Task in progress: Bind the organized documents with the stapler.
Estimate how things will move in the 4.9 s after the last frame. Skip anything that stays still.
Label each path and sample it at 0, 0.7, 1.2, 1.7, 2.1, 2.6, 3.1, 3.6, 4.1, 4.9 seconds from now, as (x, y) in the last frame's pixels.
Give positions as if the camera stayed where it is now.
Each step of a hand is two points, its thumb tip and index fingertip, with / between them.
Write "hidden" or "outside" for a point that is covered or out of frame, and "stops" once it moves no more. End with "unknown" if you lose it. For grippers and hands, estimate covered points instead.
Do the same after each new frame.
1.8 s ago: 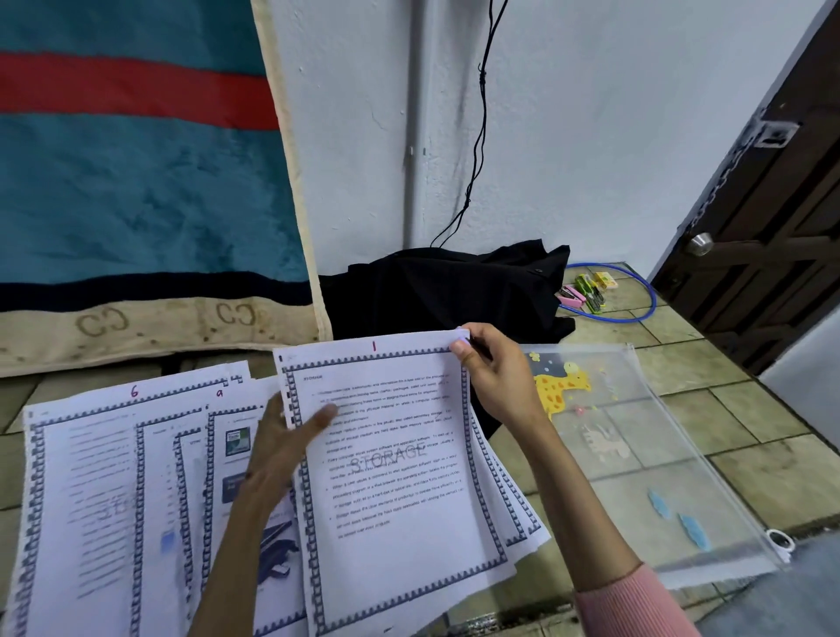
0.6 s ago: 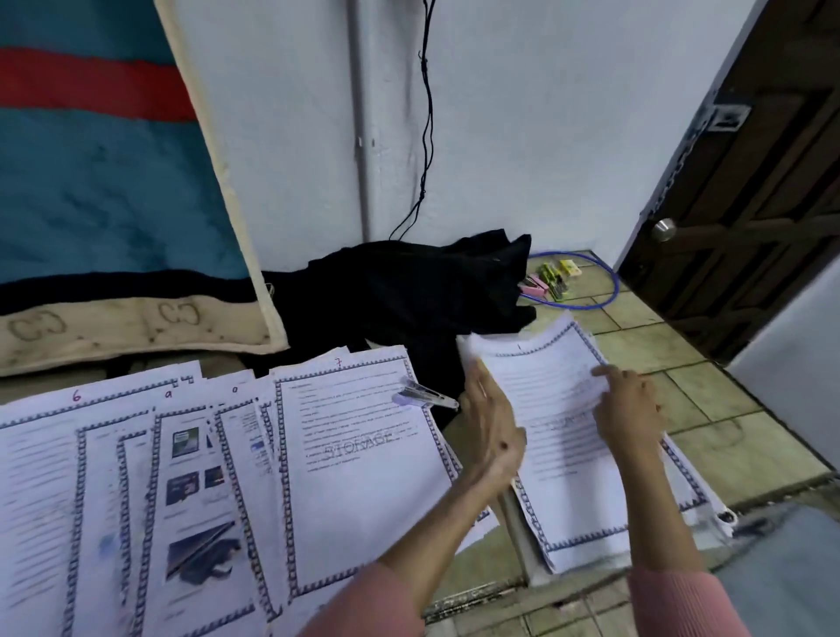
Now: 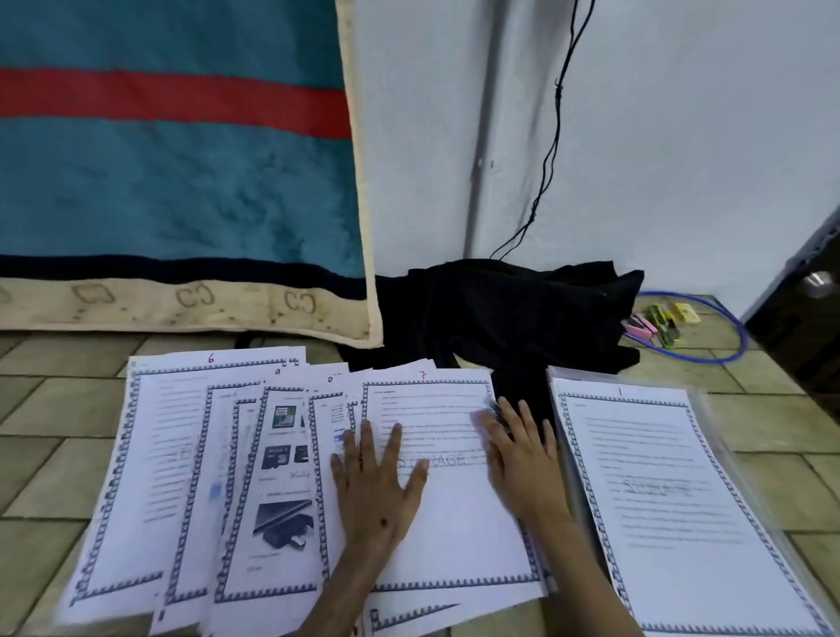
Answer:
text sheet numbered 7: (442, 470) (337, 484) (364, 467) (361, 463) (339, 477) (346, 477) (396, 483) (376, 475) (355, 477) (385, 482)
mostly blank sheet numbered 10: hidden hidden hidden (366, 481) (380, 476) (375, 472) (405, 484) (381, 477) (348, 479) hidden
blue table sheet numbered 12: (332, 460) (332, 460) (332, 460) (332, 460) (332, 460) (353, 464) (402, 481) (401, 471) (378, 479) (318, 470)
blue picture sheet numbered 15: hidden hidden hidden hidden hidden hidden (338, 488) (386, 474) (369, 481) hidden
left hand: (425, 462)/(394, 417) (353, 439)/(336, 411) (350, 450)/(350, 446) (363, 415)/(381, 425) (320, 402)/(375, 415) (301, 451)/(311, 439) (299, 454)/(283, 435) (306, 399)/(351, 405) (244, 444)/(236, 436) (115, 442)/(114, 444)
right hand: (490, 441)/(480, 416) (382, 477)/(397, 440) (400, 467)/(412, 443) (415, 440)/(450, 375) (376, 445)/(381, 418) (378, 420)/(375, 421) (407, 427)/(412, 412) (374, 419)/(378, 412) (355, 430)/(359, 384) (159, 505)/(173, 461)

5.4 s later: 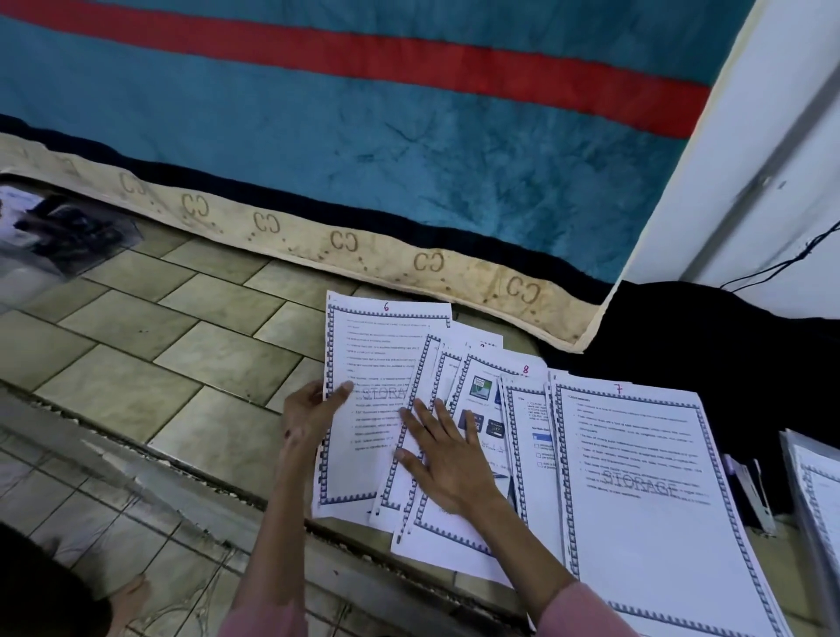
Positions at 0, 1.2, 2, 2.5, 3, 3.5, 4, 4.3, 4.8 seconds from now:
text sheet numbered 6: (378, 398) (587, 338) (668, 504) (689, 508) (669, 491) (698, 486) (834, 592) stops
text sheet numbered 7: (643, 489) (643, 489) (565, 469) (571, 479) (652, 488) (591, 436) (689, 530) (707, 512) (707, 512)
mostly blank sheet numbered 10: hidden hidden hidden hidden (748, 493) (748, 493) (685, 491) (644, 498) (644, 498)
left hand: (348, 385)/(345, 388) (540, 315)/(542, 306) (544, 414)/(534, 408) (561, 412)/(562, 417) (644, 413)/(673, 434) (637, 449)/(632, 424) (554, 433)/(553, 413) (463, 410)/(458, 388) (436, 404)/(431, 384)
right hand: (401, 451)/(404, 404) (635, 362)/(626, 352) (739, 526)/(752, 517) (594, 467)/(623, 433) (693, 445)/(685, 413) (749, 479)/(746, 480) outside (631, 438)/(630, 414) (486, 465)/(485, 449)

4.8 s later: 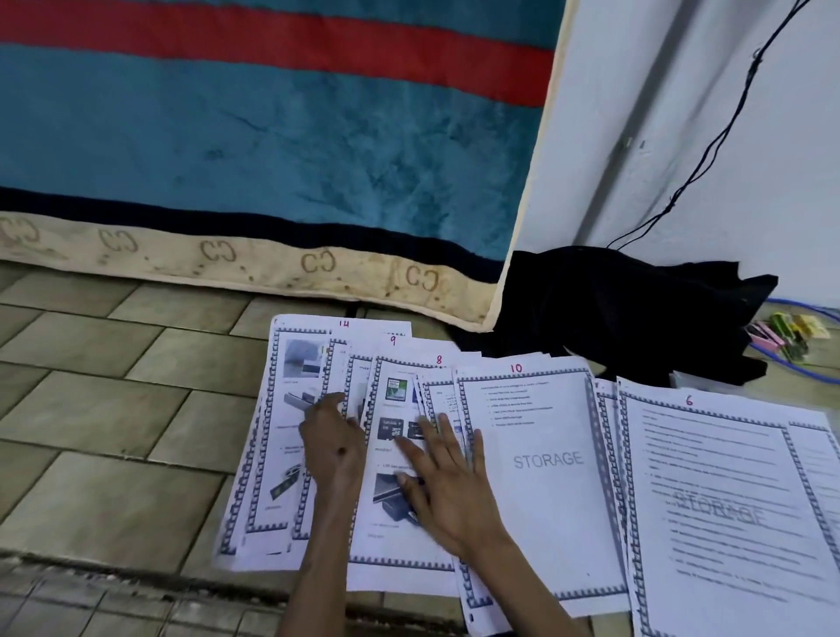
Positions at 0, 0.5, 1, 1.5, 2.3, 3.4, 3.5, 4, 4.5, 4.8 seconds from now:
text sheet numbered 6: (722, 510) (722, 510) (722, 510) (722, 510) (782, 516) (740, 511) stops
text sheet numbered 7: (613, 460) (613, 460) (613, 460) (613, 460) (771, 514) (645, 454) stops
memory card picture sheet numbered 8: (400, 460) (395, 467) (342, 433) (434, 390) (607, 478) (595, 500) stops
monitor picture sheet numbered 9: (339, 374) (339, 374) (339, 374) (339, 374) (339, 374) (339, 374) (339, 374) (347, 373) (348, 409) (326, 414)
blue table sheet numbered 12: (444, 407) (444, 407) (444, 407) (444, 407) (444, 407) (454, 433) (452, 425) (447, 419) stops
blue picture sheet numbered 15: hidden hidden hidden hidden (455, 419) (441, 440) (440, 439) (420, 466) stops
left hand: (347, 415)/(340, 393) (358, 402)/(343, 397) (293, 379)/(289, 385) (350, 316)/(353, 296) (538, 416)/(541, 398) (439, 429)/(450, 431) (436, 423)/(444, 420) (360, 403)/(364, 398) (332, 395)/(330, 406) (278, 370)/(277, 376)
right hand: (406, 469)/(406, 449) (397, 463)/(401, 432) (405, 467)/(413, 411) (551, 418)/(575, 391) (802, 440)/(788, 452) (463, 482)/(456, 430) (456, 477)/(451, 425) (446, 474)/(457, 419) (398, 473)/(398, 436) (393, 478)/(398, 441)

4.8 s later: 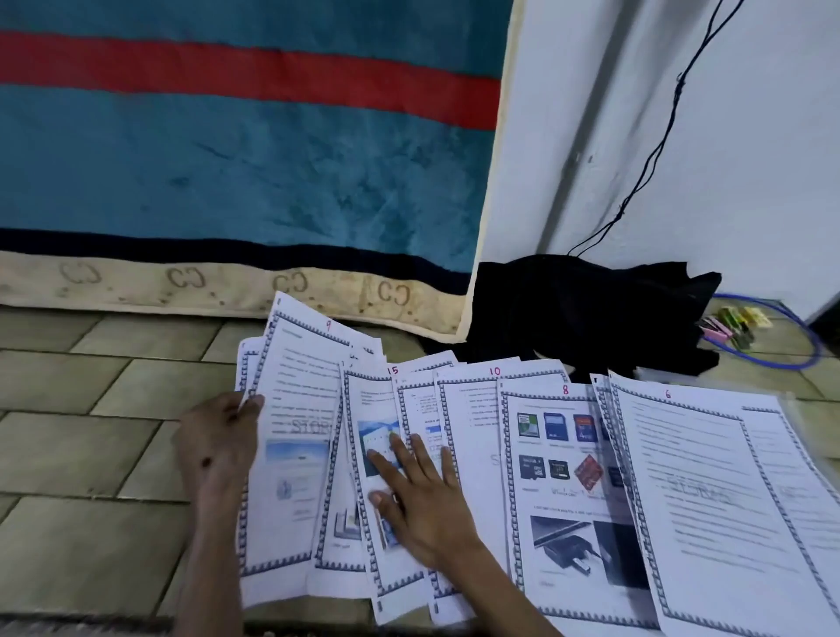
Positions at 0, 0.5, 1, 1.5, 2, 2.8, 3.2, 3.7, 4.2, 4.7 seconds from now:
text sheet numbered 6: (698, 494) (698, 494) (698, 494) (698, 494) (698, 494) (698, 494) (693, 503) (595, 514) (562, 512) (530, 426)
memory card picture sheet numbered 8: (568, 496) (568, 496) (590, 500) (616, 501) (593, 510) (598, 518) (586, 517) hidden hidden hidden
monitor picture sheet numbered 9: (304, 433) (263, 379) (422, 405) (519, 479) (506, 496) (506, 500) (504, 496) (509, 500) hidden hidden
mostly blank sheet numbered 10: (476, 453) (476, 453) (476, 453) (476, 453) (525, 378) (529, 376) (531, 383) (537, 380) (534, 380) (569, 226)
left hand: (253, 393)/(252, 399) (161, 317)/(163, 318) (347, 339)/(347, 327) (459, 435)/(453, 427) (475, 418)/(500, 445) (497, 405)/(498, 422) (509, 481)/(497, 458) (541, 464)/(496, 451) (522, 491)/(509, 464) (514, 399)/(477, 363)
right hand: (376, 493)/(379, 455) (398, 476)/(377, 442) (538, 443)/(530, 444) (606, 421)/(599, 413) (512, 437)/(520, 439) (600, 413)/(583, 422) (716, 480)/(741, 491) (649, 465)/(663, 449) (651, 459)/(650, 469) (598, 398)/(599, 374)

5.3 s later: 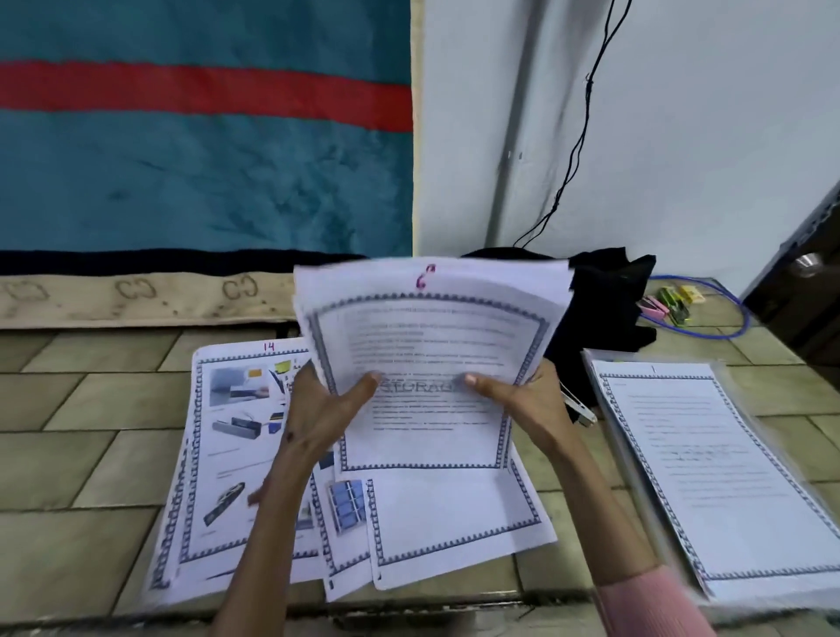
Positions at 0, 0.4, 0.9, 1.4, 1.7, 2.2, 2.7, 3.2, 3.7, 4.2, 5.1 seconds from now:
small purple stapler: (579, 406) (579, 406) (579, 406) (579, 406) (579, 406) (579, 406) (579, 406) (546, 352) (519, 361) (520, 366) (528, 362)
text sheet numbered 6: (423, 384) (428, 376) (430, 367) (432, 357) (438, 438) (444, 464) (459, 457) (458, 457) (460, 458) (461, 463) (467, 464)
left hand: (377, 369)/(365, 346) (385, 394)/(376, 372) (397, 404)/(376, 394) (405, 428)/(385, 409) (391, 290)/(367, 260) (464, 328)/(464, 340) (479, 333)/(483, 340) (485, 338)/(484, 340) (491, 339)/(492, 342) (470, 355)/(476, 361) (458, 361)/(432, 312)
right hand: (463, 382)/(471, 356) (455, 402)/(468, 379) (459, 400)/(471, 386) (465, 404)/(476, 392) (480, 473)/(486, 458) (480, 487)/(478, 488) (535, 360)/(536, 347) (533, 355)/(529, 338) (499, 365)/(500, 338) (499, 363)/(495, 351) (510, 356)/(505, 350)

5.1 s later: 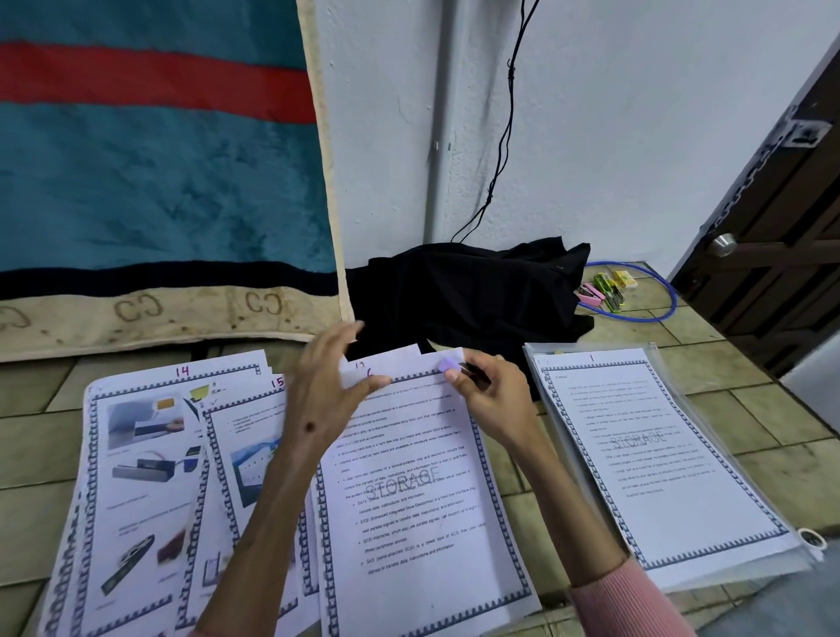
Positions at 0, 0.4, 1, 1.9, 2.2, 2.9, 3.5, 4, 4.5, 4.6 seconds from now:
small purple stapler: (462, 369) (486, 351) (487, 381) (487, 426) (487, 426) (487, 426) hidden hidden hidden hidden
text sheet numbered 6: (404, 486) (383, 471) (515, 393) (613, 430) (596, 422) stops
blue picture sheet numbered 15: (256, 479) (256, 479) (256, 479) (256, 479) (256, 479) (267, 496) (288, 480) stops
device picture sheet numbered 13: hidden hidden hidden (211, 558) (211, 558) (210, 531) (148, 500) (84, 498) stops
USB drive picture sheet numbered 14: (142, 496) (142, 496) (142, 496) (142, 496) (142, 496) (142, 496) (142, 496) (149, 491) (192, 462) (192, 462)
text sheet numbered 11: hidden hidden hidden (58, 597) (58, 597) (58, 597) (58, 597) (85, 564) (113, 521) (110, 521)
left hand: (390, 374)/(359, 322) (343, 437)/(331, 421) (466, 356)/(453, 343) unknown
right hand: (443, 364)/(440, 357) (479, 349)/(475, 337) (605, 356)/(609, 349) (622, 416)/(641, 402) (417, 432)/(409, 420) (276, 533)/(283, 500) (289, 512)/(308, 446) (165, 545)/(172, 518) (200, 518)/(213, 504) (185, 522)/(204, 502)

